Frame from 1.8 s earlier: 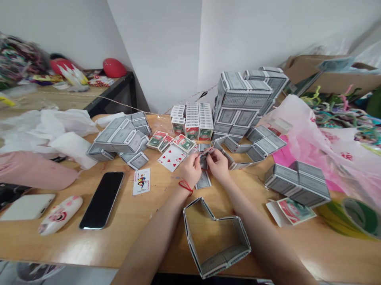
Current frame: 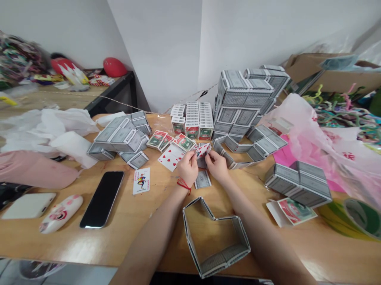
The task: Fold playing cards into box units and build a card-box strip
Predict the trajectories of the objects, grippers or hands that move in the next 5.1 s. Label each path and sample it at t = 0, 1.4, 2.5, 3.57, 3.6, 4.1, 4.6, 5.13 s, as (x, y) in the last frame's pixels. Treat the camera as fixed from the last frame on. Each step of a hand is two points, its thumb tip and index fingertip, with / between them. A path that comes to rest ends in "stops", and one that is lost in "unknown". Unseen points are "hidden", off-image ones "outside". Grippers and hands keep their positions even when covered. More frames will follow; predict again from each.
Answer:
left hand: (195, 156)/(196, 154) (197, 155)/(199, 153) (201, 157)/(201, 155) (202, 157)/(201, 157) stops
right hand: (206, 156)/(204, 159) (208, 155)/(205, 159) (209, 155)/(208, 158) (211, 155)/(209, 149) (211, 155)/(209, 149) (211, 156)/(209, 147) (212, 154)/(211, 147) (215, 152)/(213, 149)

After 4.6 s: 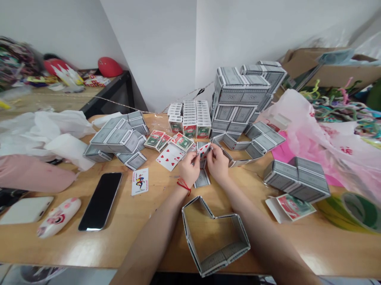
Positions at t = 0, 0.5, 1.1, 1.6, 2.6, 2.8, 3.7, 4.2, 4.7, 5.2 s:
folded playing cards with red hearts and grey backs: (204, 152) (206, 152) (202, 152) (200, 153) (200, 152) (201, 152) (201, 160) stops
right hand: (211, 152)/(210, 146) (213, 151)/(211, 148) (210, 150)/(204, 155) (208, 150)/(203, 155) (206, 152)/(203, 159) (208, 151)/(207, 159) (206, 157)/(199, 154) stops

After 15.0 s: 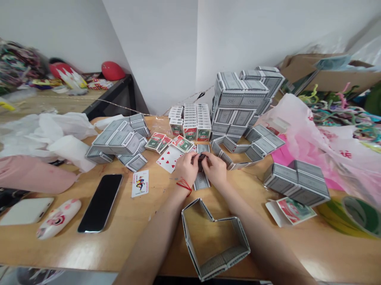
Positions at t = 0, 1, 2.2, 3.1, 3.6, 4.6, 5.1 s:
folded playing cards with red hearts and grey backs: (201, 161) (199, 160) (201, 152) (200, 161) stops
left hand: (197, 156)/(197, 155) (189, 160)/(196, 152) (195, 156)/(196, 156) (196, 157)/(199, 153) (195, 156)/(199, 154) (191, 159)/(197, 154) (191, 163)/(199, 153)
right hand: (205, 159)/(202, 154) (206, 160)/(201, 154) (210, 151)/(210, 152) (205, 158)/(200, 151) (208, 155)/(203, 154) stops

